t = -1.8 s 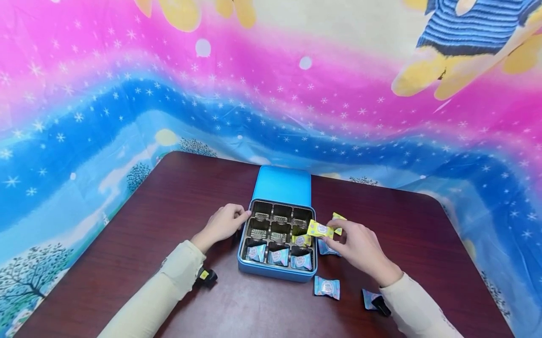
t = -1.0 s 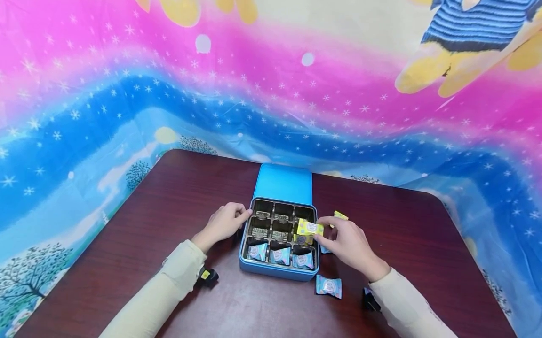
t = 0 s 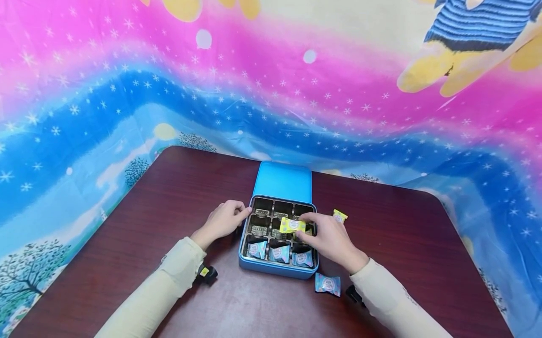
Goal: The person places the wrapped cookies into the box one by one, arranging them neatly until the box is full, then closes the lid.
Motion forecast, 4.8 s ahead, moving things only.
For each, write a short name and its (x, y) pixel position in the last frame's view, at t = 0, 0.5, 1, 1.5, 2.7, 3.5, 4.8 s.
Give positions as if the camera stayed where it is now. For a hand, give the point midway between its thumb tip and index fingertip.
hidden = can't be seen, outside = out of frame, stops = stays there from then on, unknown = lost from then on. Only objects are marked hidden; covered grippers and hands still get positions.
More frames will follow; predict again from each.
yellow wrapped cookie: (292, 226) (285, 227) (283, 229) stops
right hand: (300, 227) (292, 228) (289, 229) (291, 227) (317, 226) (336, 227) (346, 222)

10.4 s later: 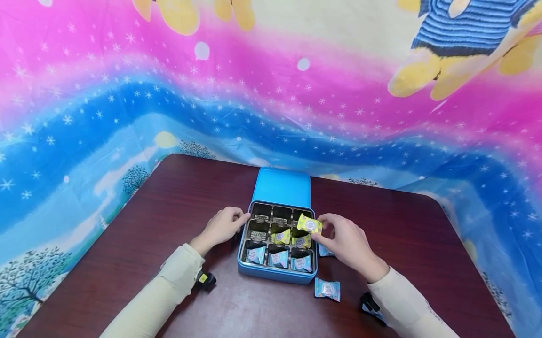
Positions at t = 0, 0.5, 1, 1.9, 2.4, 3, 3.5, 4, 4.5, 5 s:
yellow wrapped cookie: (310, 224) (301, 224) (294, 226) (282, 228) (275, 230) (269, 230) (264, 231) (261, 231) stops
right hand: (318, 230) (309, 229) (302, 230) (289, 232) (283, 233) (276, 233) (271, 233) (268, 233) (265, 233) (263, 233)

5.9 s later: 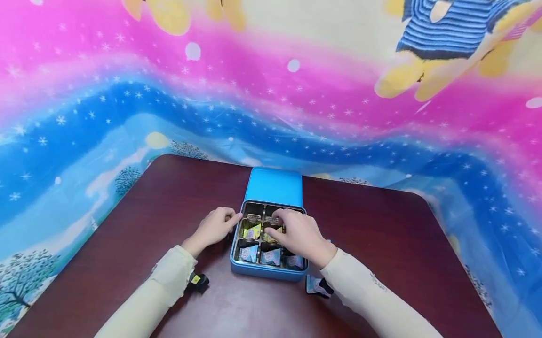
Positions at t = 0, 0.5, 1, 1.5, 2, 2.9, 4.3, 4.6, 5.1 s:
right hand: (272, 226) (294, 225) (311, 230) (320, 233) (323, 235) (326, 245) (329, 248) stops

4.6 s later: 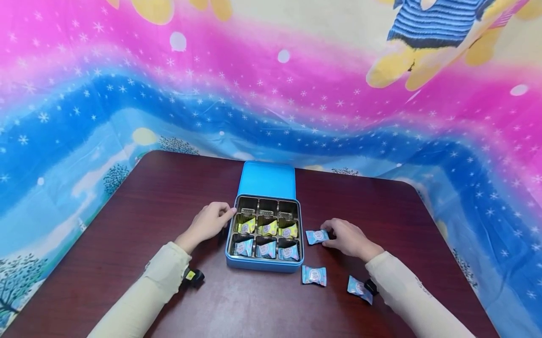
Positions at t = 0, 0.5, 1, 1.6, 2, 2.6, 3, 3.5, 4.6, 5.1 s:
blue wrapped cookie: (318, 237) (317, 237) (319, 233) (320, 228) (319, 225) (315, 222) (312, 219) (307, 217) (297, 210) (293, 210)
right hand: (325, 237) (325, 237) (327, 235) (329, 231) (328, 228) (323, 225) (321, 223) (315, 220) (305, 211) (301, 210)

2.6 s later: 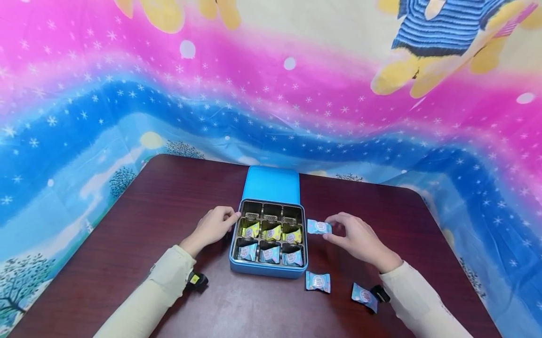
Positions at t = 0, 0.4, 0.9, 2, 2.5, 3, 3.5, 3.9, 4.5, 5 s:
blue wrapped cookie: (319, 227) (316, 225) (311, 222) (301, 215) (297, 215) (295, 215) stops
right hand: (328, 231) (326, 228) (319, 225) (309, 216) (305, 215) (302, 215) (298, 215) (298, 215) (301, 215) (305, 218)

